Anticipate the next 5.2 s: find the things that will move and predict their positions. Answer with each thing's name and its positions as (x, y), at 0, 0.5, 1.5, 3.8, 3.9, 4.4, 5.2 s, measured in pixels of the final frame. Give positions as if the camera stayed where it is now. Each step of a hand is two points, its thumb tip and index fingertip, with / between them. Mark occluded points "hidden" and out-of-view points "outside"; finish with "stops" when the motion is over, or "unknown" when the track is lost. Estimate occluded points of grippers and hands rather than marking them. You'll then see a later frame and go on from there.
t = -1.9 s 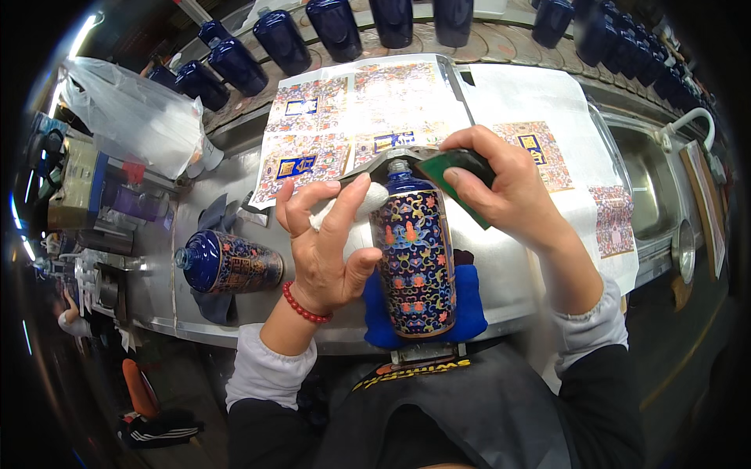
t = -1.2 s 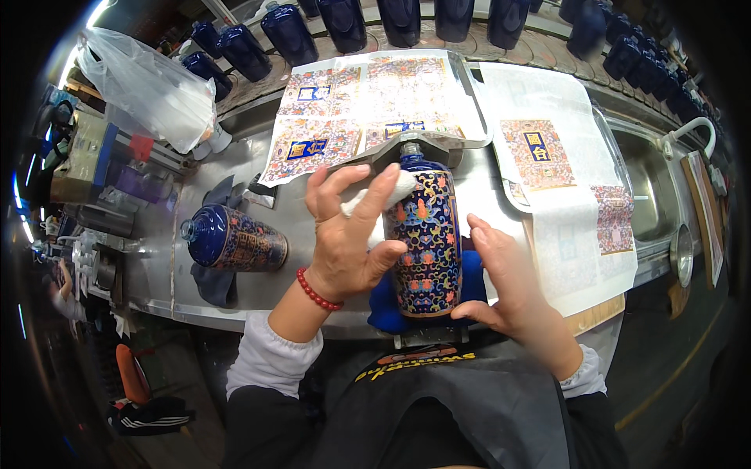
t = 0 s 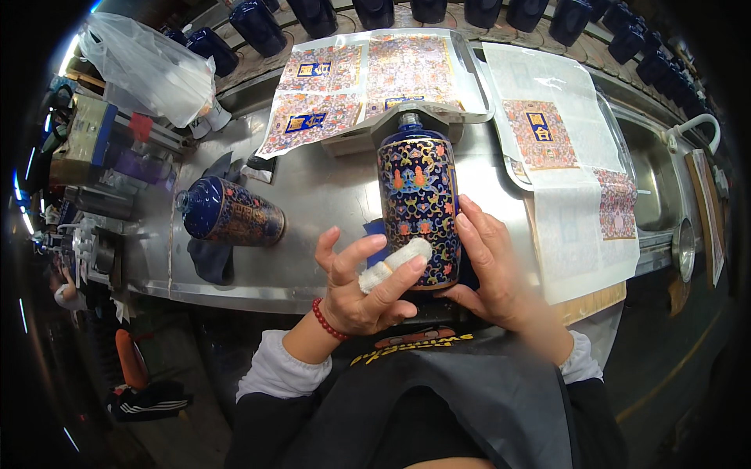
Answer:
blue bottle with ornate floral decal: (419, 208) (418, 207) (384, 224) (234, 379) (243, 380) (267, 379) hidden
left hand: (417, 314)/(419, 262) (327, 163)/(356, 152) (307, 137)/(325, 137) (225, 378)/(221, 382) (236, 381)/(233, 386) (261, 378)/(261, 386) (207, 329)/(204, 324)
right hand: (441, 284)/(456, 215) (443, 278)/(462, 213) (448, 268)/(466, 221) (331, 274)/(296, 269) (335, 272)/(301, 264) (356, 260)/(317, 250) (346, 298)/(317, 281)

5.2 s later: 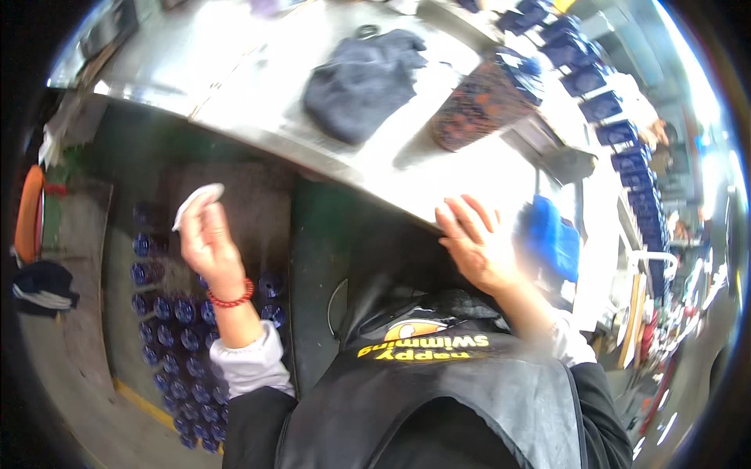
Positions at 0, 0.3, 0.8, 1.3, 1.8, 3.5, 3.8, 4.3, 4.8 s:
blue bottle with ornate floral decal: (487, 100) (494, 100) (514, 100) (561, 221) (552, 202) (561, 203) (566, 205) (559, 202) (555, 200)
green squeegee scraper: hidden hidden hidden hidden hidden (575, 269) (575, 289) (575, 273) (576, 288)
left hand: (213, 207)/(212, 196) (530, 79)/(516, 47) (553, 50)/(540, 42) (589, 158)/(592, 174) (570, 131)/(570, 157) (557, 263)/(573, 194) (572, 261)/(574, 192) (559, 264)/(569, 189) (545, 256)/(572, 191)
right hand: (449, 246)/(442, 215) (474, 272)/(474, 252) (566, 251)/(585, 233) (555, 274)/(598, 248) (551, 257)/(598, 228) (574, 285)/(584, 282) (577, 292)/(586, 284) (575, 281)/(582, 274) (576, 285)/(586, 277)

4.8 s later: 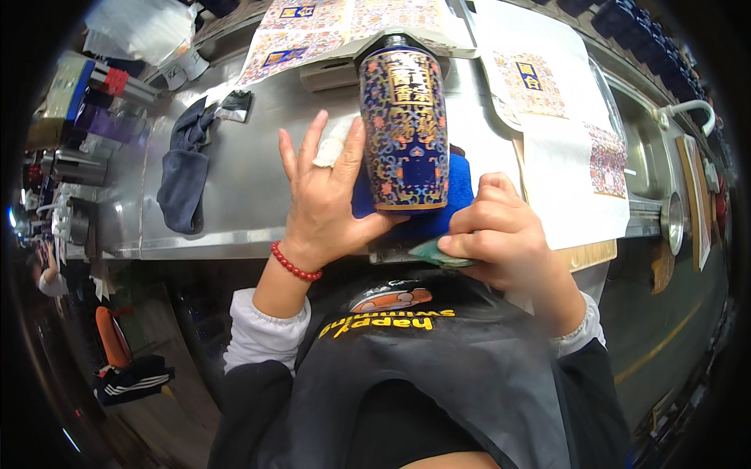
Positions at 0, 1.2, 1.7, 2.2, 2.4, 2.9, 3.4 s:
green squeegee scraper: (439, 252) (425, 219) (445, 227) (441, 222) (430, 247) (427, 246) (424, 230)
left hand: (404, 213)/(362, 119) (401, 213)/(372, 119) (413, 209)/(371, 115) (399, 217)/(367, 120) (398, 214)/(365, 116) (411, 214)/(378, 122) (415, 216)/(364, 125)

